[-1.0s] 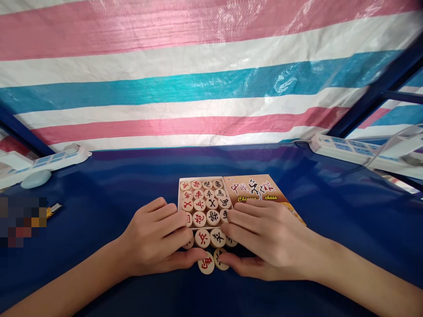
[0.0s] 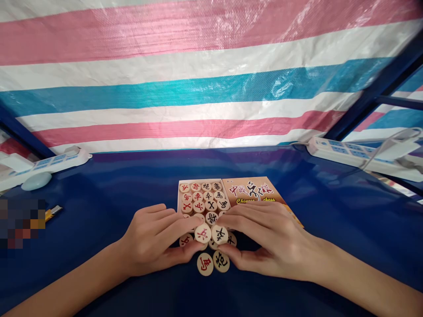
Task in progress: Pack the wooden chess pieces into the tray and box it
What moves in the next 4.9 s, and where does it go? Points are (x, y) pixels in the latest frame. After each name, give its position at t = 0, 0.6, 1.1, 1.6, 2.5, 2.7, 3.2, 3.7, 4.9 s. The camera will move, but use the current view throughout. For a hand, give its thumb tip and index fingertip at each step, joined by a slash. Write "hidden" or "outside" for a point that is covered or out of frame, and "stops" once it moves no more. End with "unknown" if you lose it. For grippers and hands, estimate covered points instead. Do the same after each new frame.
wooden chess piece with red soldier character: (203, 233) (200, 208) (200, 206) (199, 203) (197, 212) (199, 213) (196, 210) (198, 217) (199, 215)
wooden chess piece with black soldier character: (219, 233) (217, 209) (215, 196) (215, 201) (214, 212) (215, 212) (213, 212) (215, 216) (216, 215)
left hand: (197, 239)/(202, 223) (196, 215)/(197, 201) (196, 209)/(197, 197) (197, 207)/(196, 195) (197, 220)/(194, 203) (198, 222)/(195, 205) (197, 220)/(195, 202) (199, 226)/(197, 208) (201, 225)/(199, 207)
right hand: (227, 245)/(219, 228) (224, 221)/(215, 199) (221, 210)/(210, 188) (224, 213)/(214, 192) (223, 224)/(213, 206) (222, 223)/(210, 205) (223, 223)/(211, 203) (223, 227)/(214, 207) (224, 224)/(216, 207)

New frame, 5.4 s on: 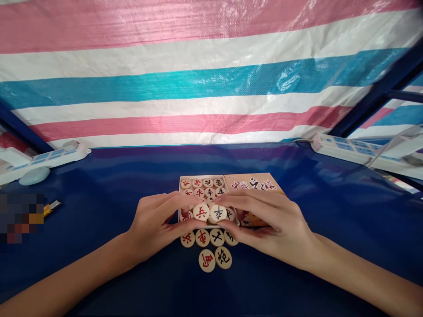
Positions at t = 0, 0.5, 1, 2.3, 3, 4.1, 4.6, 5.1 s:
wooden chess piece with red soldier character: (202, 212) (201, 211) (201, 213) (187, 193) stops
wooden chess piece with black soldier character: (218, 212) (218, 212) (218, 213) (220, 192) stops
wooden chess piece with red horse character: (207, 261) (207, 261) (207, 261) (207, 261) (207, 261) (207, 261) (209, 266) (212, 273)
wooden chess piece with black cannon character: (223, 257) (223, 257) (223, 257) (223, 257) (223, 257) (223, 257) (221, 228) (219, 204)
left hand: (203, 224)/(200, 204) (201, 225)/(199, 204) (201, 224)/(201, 205) (185, 191)/(194, 190) (186, 190)/(194, 187) (192, 274)/(186, 267) unknown
right hand: (227, 222)/(220, 206) (228, 223)/(219, 205) (227, 224)/(218, 205) (234, 193)/(220, 192) (230, 202)/(216, 197) (248, 276)/(242, 265) unknown

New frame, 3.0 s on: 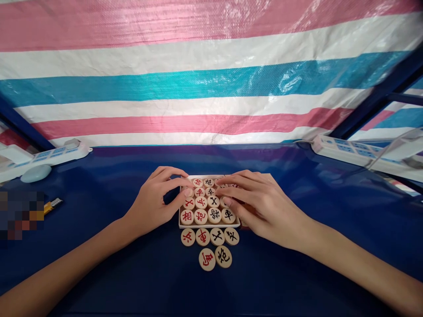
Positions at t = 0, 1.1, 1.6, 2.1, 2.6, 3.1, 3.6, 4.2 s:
wooden chess piece with red horse character: (207, 259) (207, 259) (210, 265) (213, 271) (201, 185) (208, 206) (205, 207) (207, 211)
wooden chess piece with black cannon character: (223, 256) (223, 256) (222, 228) (220, 204) (218, 182) (225, 207) (222, 208) (224, 211)
left hand: (187, 190)/(195, 187) (193, 273)/(187, 266) unknown
right hand: (231, 202)/(217, 197) (249, 276)/(243, 264) unknown

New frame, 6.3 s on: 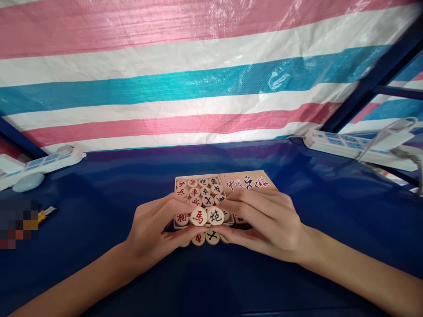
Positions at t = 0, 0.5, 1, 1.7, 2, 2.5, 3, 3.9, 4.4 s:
wooden chess piece with red horse character: (198, 217) (200, 216) (199, 216) (198, 200) (192, 182) (194, 190) stops
wooden chess piece with black cannon character: (215, 216) (216, 216) (216, 214) (216, 198) (212, 185) (206, 189) stops
left hand: (202, 228)/(196, 212) (203, 229)/(198, 212) (204, 227)/(196, 212) (198, 208)/(195, 196) (192, 185)/(193, 179) (189, 186)/(194, 186) (184, 183)/(192, 185) (195, 250)/(193, 242) (194, 248)/(194, 239)
right hand: (221, 225)/(223, 209) (223, 227)/(224, 211) (223, 224)/(223, 209) (223, 207)/(219, 192) (217, 191)/(213, 181) (216, 192)/(209, 186) (221, 193)/(203, 186) (223, 244)/(218, 244) (224, 243)/(216, 240)

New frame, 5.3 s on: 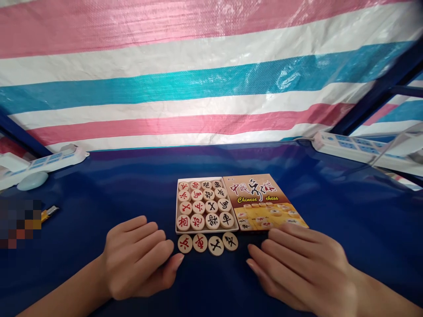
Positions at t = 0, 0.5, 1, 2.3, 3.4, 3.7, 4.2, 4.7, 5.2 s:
wooden chess piece with red soldier character: (185, 244) (185, 244) (189, 260) (205, 219) (206, 223) (207, 222) (205, 218) (204, 214) (205, 212)
wooden chess piece with black soldier character: (230, 241) (231, 240) (243, 263) (219, 213) (222, 217) stops
left hand: (179, 249)/(171, 255) (173, 258)/(177, 239) (175, 269)/(190, 248) (200, 226)/(204, 209) (207, 234)/(207, 211) (206, 232)/(207, 211) (199, 221)/(210, 203) (196, 219)/(211, 196) (197, 220)/(207, 202)
right hand: (254, 256)/(251, 253) (251, 264)/(233, 240) (253, 275)/(240, 252) (224, 225)/(220, 205) (222, 231)/(225, 209) (223, 229)/(226, 211) (223, 224)/(225, 208) stops

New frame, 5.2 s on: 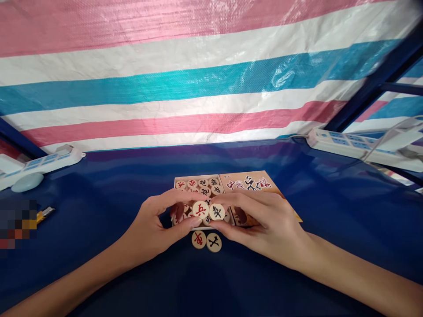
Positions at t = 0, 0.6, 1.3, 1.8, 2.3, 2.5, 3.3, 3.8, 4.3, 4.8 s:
wooden chess piece with red soldier character: (200, 210) (203, 211) (198, 207) (199, 208) (199, 207) (199, 207) (199, 207) (200, 208) (199, 208) (183, 182)
wooden chess piece with black soldier character: (217, 212) (218, 207) (214, 207) (215, 206) (215, 206) (214, 206) (215, 205) (215, 204) (215, 206) (218, 176)
left hand: (193, 218)/(202, 199) (195, 220)/(210, 198) (193, 215)/(206, 191) (194, 217)/(206, 195) (195, 214)/(207, 194) (195, 214)/(205, 194) (194, 214)/(206, 193) (196, 215)/(205, 193) (195, 214)/(204, 195) (183, 186)/(187, 176)
right hand: (218, 223)/(217, 205) (221, 221)/(217, 201) (221, 217)/(218, 204) (221, 215)/(218, 201) (222, 215)/(218, 200) (221, 216)/(217, 199) (222, 217)/(217, 201) (222, 215)/(217, 199) (222, 216)/(216, 199) (220, 183)/(221, 176)

